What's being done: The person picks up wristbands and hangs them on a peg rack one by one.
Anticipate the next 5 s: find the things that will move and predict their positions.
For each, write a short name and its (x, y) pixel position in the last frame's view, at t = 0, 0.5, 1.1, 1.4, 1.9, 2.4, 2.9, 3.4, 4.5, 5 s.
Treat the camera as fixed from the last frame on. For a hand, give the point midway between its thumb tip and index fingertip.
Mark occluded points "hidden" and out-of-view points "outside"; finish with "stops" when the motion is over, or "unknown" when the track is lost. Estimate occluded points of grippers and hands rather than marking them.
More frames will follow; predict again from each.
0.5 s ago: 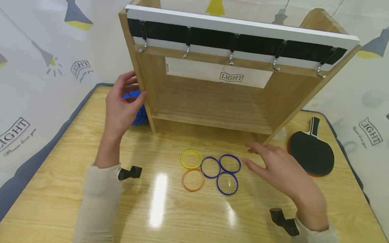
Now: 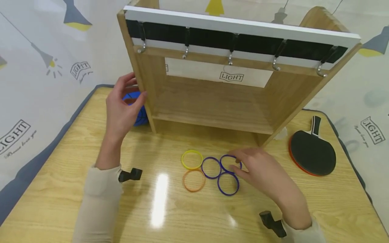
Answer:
orange wristband: (194, 180) (194, 180) (194, 180) (193, 180) (193, 176) (195, 175) (195, 175) (191, 173) (144, 63) (146, 66)
right hand: (227, 160) (210, 178) (206, 180) (206, 179) (200, 171) (200, 170) (200, 171) (195, 169) (163, 67) (167, 73)

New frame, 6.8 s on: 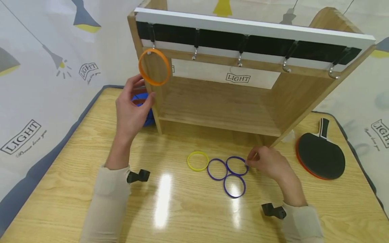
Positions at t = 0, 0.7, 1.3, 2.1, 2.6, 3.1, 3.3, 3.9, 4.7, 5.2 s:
blue wristband: (237, 166) (237, 166) (235, 162) (216, 156) (186, 90) (192, 66) (193, 66) (194, 71) stops
right hand: (245, 160) (243, 162) (235, 154) (219, 149) (208, 91) (213, 73) (212, 75) (211, 77) (229, 102) (235, 154)

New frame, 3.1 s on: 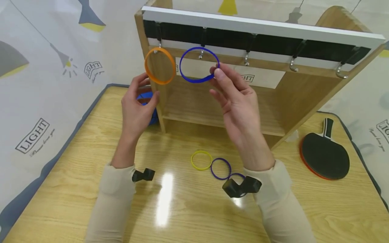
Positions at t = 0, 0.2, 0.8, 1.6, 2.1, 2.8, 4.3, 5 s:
right hand: (219, 72) (218, 74) (217, 76) (234, 101) (239, 154) (229, 164) (225, 162) (227, 156)

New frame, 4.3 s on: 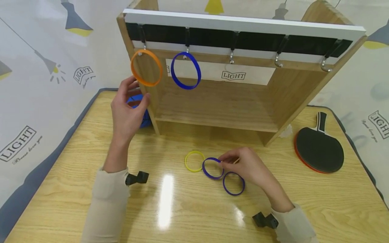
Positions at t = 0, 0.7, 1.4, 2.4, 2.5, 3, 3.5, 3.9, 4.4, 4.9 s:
blue wristband: (213, 168) (211, 163) (231, 72) stops
yellow wristband: (195, 161) (195, 161) (195, 161) (195, 161) (195, 161) (195, 161) (201, 163) (213, 151) (216, 151) (227, 152)
right hand: (219, 161) (219, 155) (246, 76) (215, 128) (205, 145) (203, 159) (206, 152) (218, 145) (221, 146) (238, 141)

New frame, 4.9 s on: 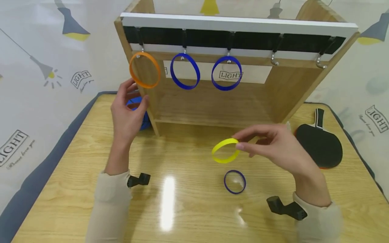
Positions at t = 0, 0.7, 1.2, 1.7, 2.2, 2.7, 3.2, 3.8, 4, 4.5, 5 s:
yellow wristband: (226, 151) (270, 73) (267, 75) stops
blue wristband: (235, 182) (235, 182) (235, 182) (235, 182) (235, 182) (235, 182) (236, 183) (252, 154) (266, 136) (323, 70) (311, 76)
right hand: (237, 140) (285, 76) (280, 79) (255, 120) (238, 172) (238, 172) (237, 170) (261, 147) (277, 129) (336, 75) (325, 78)

